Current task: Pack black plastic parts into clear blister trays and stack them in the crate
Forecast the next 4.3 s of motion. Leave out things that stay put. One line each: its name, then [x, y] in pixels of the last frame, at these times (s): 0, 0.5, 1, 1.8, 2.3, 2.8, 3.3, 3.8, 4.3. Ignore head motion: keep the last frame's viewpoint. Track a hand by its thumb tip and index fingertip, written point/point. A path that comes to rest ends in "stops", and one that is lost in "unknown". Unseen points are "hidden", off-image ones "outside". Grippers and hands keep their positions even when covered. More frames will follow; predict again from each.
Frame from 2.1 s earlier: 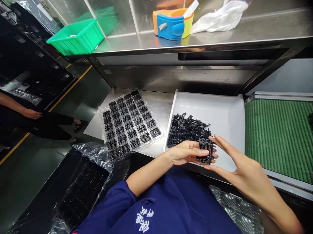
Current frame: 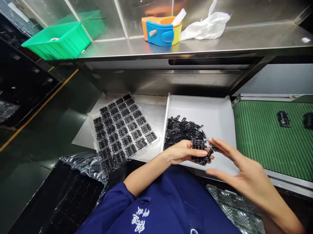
stack of black plastic parts: [200, 152] [214, 156] [219, 145] [191, 144] [229, 148] [236, 144] [192, 138] [188, 148] [225, 159]
black plastic part: [284, 119] [284, 119] [283, 116] [199, 145] hidden hidden hidden hidden hidden
black plastic part: [309, 121] [309, 121] [309, 121] [309, 121] [309, 121] [309, 121] [270, 115] [197, 149] hidden
left hand: [208, 155]/[209, 151] [224, 160]/[228, 159] [233, 145]/[230, 143] [196, 145]/[202, 141] [243, 149]/[242, 147] [256, 145]/[253, 145] [200, 135]/[203, 134] [194, 150]/[196, 144] [240, 166]/[241, 162]
right hand: [207, 165]/[210, 139] [219, 169]/[228, 139] [277, 112]/[275, 115] [195, 159]/[198, 133] [235, 162]/[242, 136] [244, 155]/[243, 132] [263, 108]/[265, 111] [195, 161]/[195, 150] [229, 173]/[237, 147]

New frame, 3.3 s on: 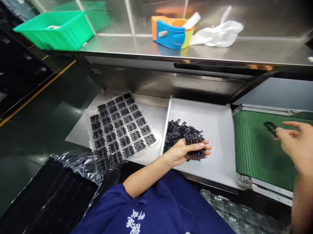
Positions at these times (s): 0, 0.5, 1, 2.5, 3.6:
stack of black plastic parts: [195, 147] [191, 157] [228, 171] [154, 152] hidden
black plastic part: [271, 129] [200, 160] hidden hidden hidden
left hand: [205, 145]/[207, 143] [198, 161]/[199, 153] [244, 180]/[243, 175] [158, 162]/[159, 154] [85, 148]/[87, 145]
right hand: [266, 122]/[267, 124] [198, 171]/[198, 159] [231, 186]/[241, 160] [148, 153]/[149, 146] [96, 121]/[99, 120]

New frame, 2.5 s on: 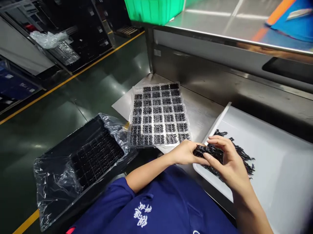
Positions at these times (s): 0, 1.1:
left hand: [212, 166]/[209, 158] [132, 117]/[131, 116]
right hand: [204, 151]/[206, 144] [142, 98]/[144, 98]

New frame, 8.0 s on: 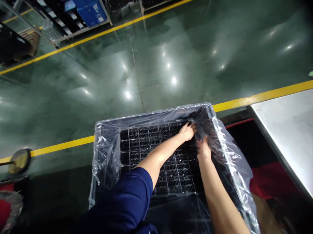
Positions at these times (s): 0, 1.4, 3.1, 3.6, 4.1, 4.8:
filled clear blister tray: [159, 159] [160, 152] [166, 154] [166, 154] [165, 155] [162, 155]
left hand: [193, 133]/[195, 131] [185, 196]/[194, 191] [135, 199]/[143, 183] unknown

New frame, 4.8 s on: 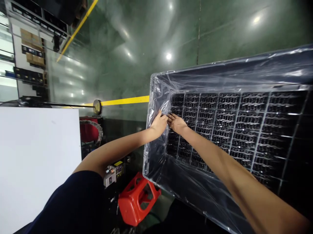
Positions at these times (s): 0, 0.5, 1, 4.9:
filled clear blister tray: [230, 133] [226, 131] [227, 134] [229, 148]
right hand: [167, 128]/[164, 123] [166, 127]/[164, 122] [169, 108]/[167, 103] unknown

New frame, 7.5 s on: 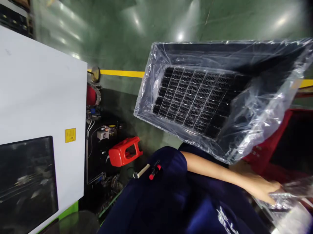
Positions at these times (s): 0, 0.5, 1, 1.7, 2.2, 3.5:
empty clear blister tray: [292, 198] outside outside hidden hidden hidden
left hand: [274, 207]/[278, 202] outside unknown

